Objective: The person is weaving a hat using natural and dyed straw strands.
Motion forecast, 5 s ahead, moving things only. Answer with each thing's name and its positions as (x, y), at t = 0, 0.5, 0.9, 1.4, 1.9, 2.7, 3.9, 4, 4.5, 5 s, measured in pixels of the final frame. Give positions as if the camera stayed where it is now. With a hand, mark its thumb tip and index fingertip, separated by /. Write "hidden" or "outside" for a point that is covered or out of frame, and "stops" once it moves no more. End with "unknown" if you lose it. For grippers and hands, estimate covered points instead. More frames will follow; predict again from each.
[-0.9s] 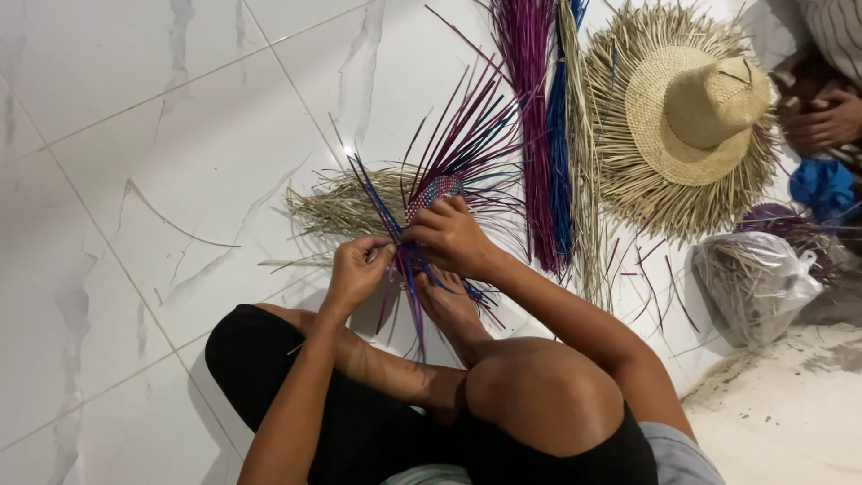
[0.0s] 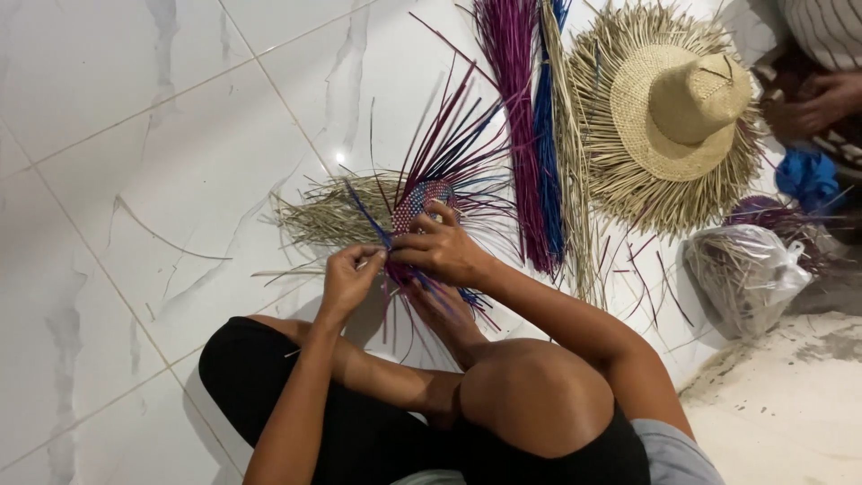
partly woven purple and blue straw hat: (420, 221) (420, 219) (420, 219) (420, 219) (418, 220) (419, 220) (424, 219) (424, 220) (428, 234) (433, 236)
single natural straw strand: hidden hidden hidden hidden hidden hidden hidden hidden (309, 365) (333, 380)
left hand: (384, 257)/(384, 250) (386, 256)/(382, 253) (385, 253)/(383, 252) (389, 251)/(387, 248) (387, 253)/(387, 249) (391, 247)/(394, 247) (395, 252)/(387, 254) (396, 250)/(391, 253) (376, 264)/(378, 273) (404, 273)/(397, 268)
right hand: (395, 259)/(399, 258) (383, 246)/(400, 241) (380, 246)/(400, 238) (396, 254)/(405, 255) (398, 257)/(401, 249) (401, 250)/(408, 248) (402, 248)/(407, 241) (402, 248)/(407, 243) (351, 307)/(356, 314) (346, 312)/(355, 317)

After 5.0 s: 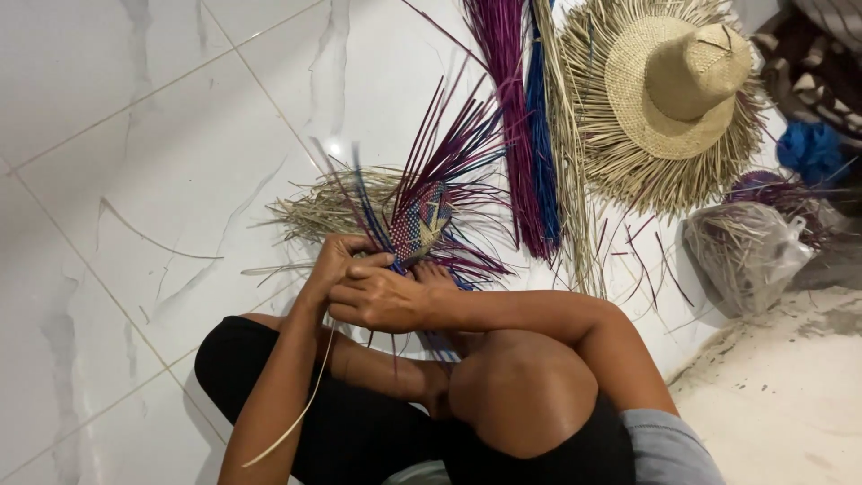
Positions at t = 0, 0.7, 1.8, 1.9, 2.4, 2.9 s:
partly woven purple and blue straw hat: (419, 224) (418, 215) (399, 209) stops
single natural straw strand: (321, 375) (297, 350) (376, 355) (371, 361) (377, 352) hidden
left hand: (392, 262)/(385, 258) (387, 250)/(379, 245) (368, 240)/(368, 233) stops
right hand: (330, 305)/(341, 310) (398, 257)/(399, 265) (371, 226)/(381, 219) stops

